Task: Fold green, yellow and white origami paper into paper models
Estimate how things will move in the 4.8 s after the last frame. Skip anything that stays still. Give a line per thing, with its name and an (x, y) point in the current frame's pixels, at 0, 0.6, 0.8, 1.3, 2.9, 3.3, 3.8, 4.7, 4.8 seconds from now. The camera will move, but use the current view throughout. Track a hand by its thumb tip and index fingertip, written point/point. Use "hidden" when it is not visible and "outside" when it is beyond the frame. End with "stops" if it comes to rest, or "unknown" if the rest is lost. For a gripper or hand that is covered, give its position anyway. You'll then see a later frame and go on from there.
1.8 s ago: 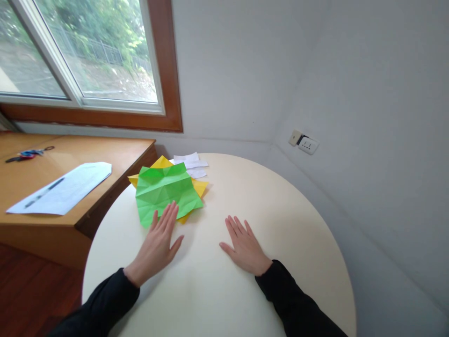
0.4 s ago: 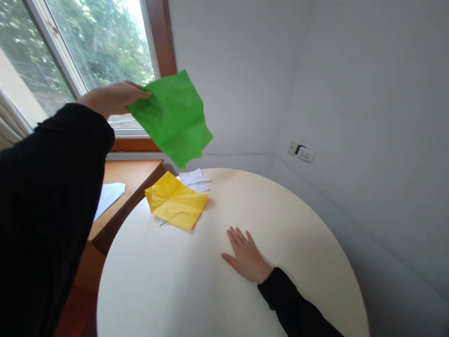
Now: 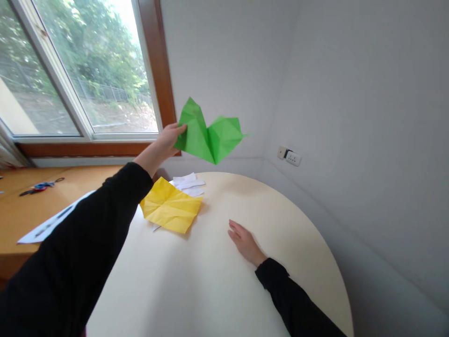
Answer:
green origami paper: (209, 139) (230, 235) (222, 243) (232, 249) (221, 244) (213, 250) (211, 254) stops
left hand: (186, 125)/(192, 123) (198, 220)/(202, 218) (196, 234)/(195, 222) (215, 256)/(222, 238) (238, 305)/(251, 298) (221, 253)/(227, 243) (230, 269)/(231, 243) (231, 275)/(232, 248) unknown
right hand: (229, 228)/(227, 219) (261, 208)/(241, 211) (258, 209)/(241, 212) (256, 215)/(246, 216) (218, 266)/(212, 238) (210, 272)/(201, 250) (215, 256)/(206, 241) unknown

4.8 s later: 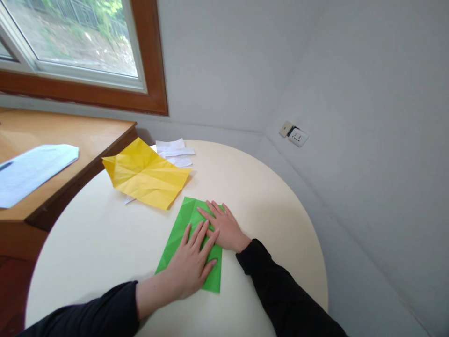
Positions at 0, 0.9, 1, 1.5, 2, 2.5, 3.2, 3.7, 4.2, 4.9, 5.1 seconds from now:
green origami paper: (194, 240) (197, 237) (197, 238) (197, 239) (197, 239) (198, 230) (198, 230) (200, 227) (200, 227) (200, 221) (200, 218)

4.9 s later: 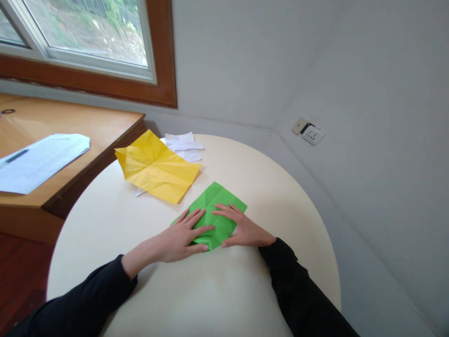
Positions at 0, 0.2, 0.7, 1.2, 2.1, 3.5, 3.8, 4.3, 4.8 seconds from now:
left hand: (208, 249)/(215, 229) (207, 242)/(216, 228) (205, 222)/(206, 227) (197, 224)/(210, 214) (207, 236)/(212, 223) (207, 248)/(212, 219) (206, 241)/(211, 219) (209, 241)/(214, 220) (205, 237)/(214, 216)
right hand: (220, 247)/(211, 214) (221, 252)/(215, 229) (218, 226)/(220, 231) (217, 222)/(214, 206) (209, 249)/(214, 223) (213, 249)/(200, 234) (216, 250)/(200, 235) (229, 232)/(224, 232) (222, 216)/(221, 209)

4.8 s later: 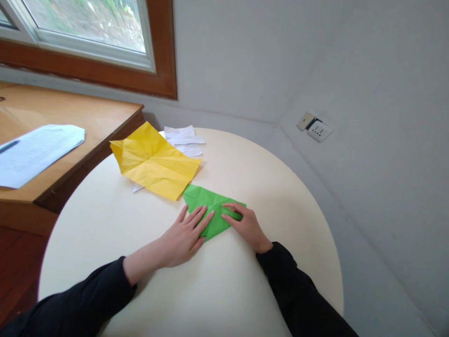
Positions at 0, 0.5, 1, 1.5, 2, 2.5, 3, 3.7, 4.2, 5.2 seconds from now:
green origami paper: (212, 211) (212, 211) (211, 210) (211, 210) (211, 210) (216, 208) (224, 241) (216, 238) (216, 239) (213, 240)
right hand: (223, 215)/(222, 208) (221, 215)/(218, 210) (221, 214)/(219, 212) (222, 213)/(220, 212) (221, 219)/(220, 206) (234, 216)/(237, 216) (248, 208)/(248, 207) (232, 213)/(235, 215) (233, 218)/(229, 211) (237, 230)/(220, 221)

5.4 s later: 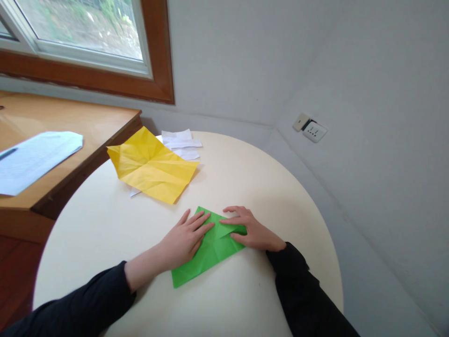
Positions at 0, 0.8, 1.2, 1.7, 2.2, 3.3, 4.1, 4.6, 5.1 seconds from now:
green origami paper: (210, 243) (210, 243) (210, 243) (210, 242) (211, 245) (220, 223) (217, 212) (217, 208) (215, 218)
left hand: (201, 237)/(214, 226) (204, 232)/(213, 223) (204, 232)/(212, 225) (210, 247)/(214, 227) (207, 259)/(215, 235) (202, 239)/(206, 216) (191, 219)/(197, 204) (189, 218)/(197, 200) (190, 209)/(196, 203)
right hand: (234, 235)/(219, 224) (246, 255)/(226, 224) (241, 232)/(228, 219) (232, 228)/(229, 229) (230, 216)/(236, 223) (243, 204)/(244, 203) (245, 206)/(238, 200) (244, 206)/(239, 204) (246, 212)/(235, 201)

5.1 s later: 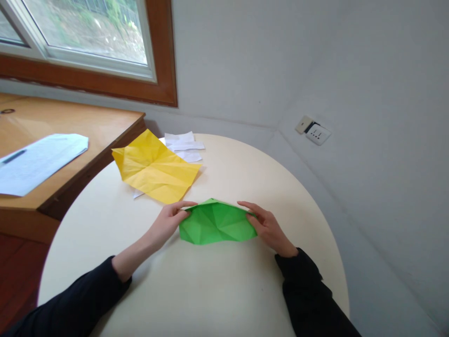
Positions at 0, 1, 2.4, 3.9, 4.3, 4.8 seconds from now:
green origami paper: (217, 221) (227, 227) (230, 224) (222, 221) stops
left hand: (192, 211)/(198, 206) (194, 224)/(209, 210) (193, 217)/(193, 222) (197, 211)/(197, 214) stops
right hand: (248, 215)/(237, 204) (249, 215)/(242, 211) (255, 218)/(244, 220) (249, 211)/(246, 212) (249, 208)/(250, 213) (248, 208)/(252, 214)

